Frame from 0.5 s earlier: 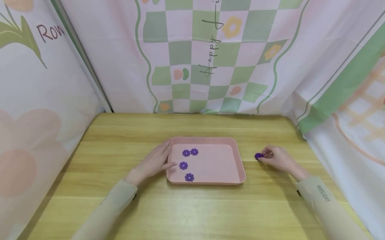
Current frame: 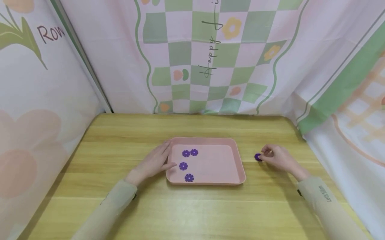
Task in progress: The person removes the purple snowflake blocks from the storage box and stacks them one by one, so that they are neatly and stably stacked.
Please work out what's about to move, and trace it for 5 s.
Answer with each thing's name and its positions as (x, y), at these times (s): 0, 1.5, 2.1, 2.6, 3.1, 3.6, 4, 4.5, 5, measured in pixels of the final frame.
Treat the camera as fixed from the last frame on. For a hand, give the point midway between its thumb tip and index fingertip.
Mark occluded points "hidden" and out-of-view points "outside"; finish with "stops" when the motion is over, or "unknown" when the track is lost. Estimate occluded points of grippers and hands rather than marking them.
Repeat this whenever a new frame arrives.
right hand: (268, 155) (236, 146) (224, 145) (216, 146) (209, 148) (205, 150) (203, 152) stops

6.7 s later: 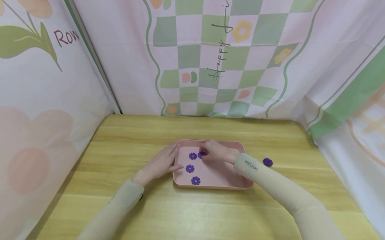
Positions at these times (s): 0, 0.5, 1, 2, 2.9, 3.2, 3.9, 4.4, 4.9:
purple snowflake block: (202, 155) (202, 155) (206, 152) (225, 148) (244, 147) (250, 149) (263, 154) (268, 158) (268, 160)
right hand: (209, 155) (209, 156) (214, 155) (233, 150) (253, 150) (259, 151) (271, 156) (276, 160) (276, 161)

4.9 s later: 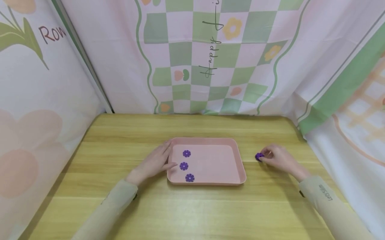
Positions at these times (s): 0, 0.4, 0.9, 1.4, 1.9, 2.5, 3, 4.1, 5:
right hand: (268, 156) (268, 157) (268, 156) (264, 152) (251, 147) (233, 144) (222, 145) (204, 148) (195, 152)

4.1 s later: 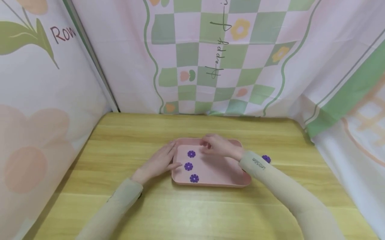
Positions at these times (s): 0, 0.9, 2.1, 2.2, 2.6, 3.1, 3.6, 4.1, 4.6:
right hand: (209, 148) (200, 153) (199, 153) (199, 153) (199, 153) (199, 153) (200, 154) (200, 155) (202, 156)

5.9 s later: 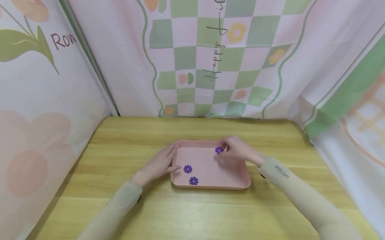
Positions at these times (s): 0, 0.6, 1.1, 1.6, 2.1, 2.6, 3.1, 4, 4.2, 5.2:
purple snowflake block: (219, 150) (235, 149) (248, 150) (259, 153) (265, 158) (264, 159) (264, 160) hidden hidden (263, 159)
right hand: (228, 152) (245, 151) (258, 153) (269, 156) (274, 160) (274, 161) (273, 161) (261, 154) (257, 154) (234, 156)

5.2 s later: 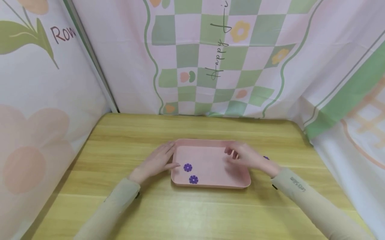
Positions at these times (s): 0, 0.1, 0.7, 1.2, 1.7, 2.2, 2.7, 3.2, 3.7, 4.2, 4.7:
purple snowflake block: (193, 179) (193, 179) (193, 179) (193, 179) (193, 179) (193, 179) (193, 179) (194, 178) (200, 172) stops
right hand: (235, 156) (233, 157) (222, 164) (212, 171) (207, 176) (203, 177) (201, 179) (202, 179) (209, 172) stops

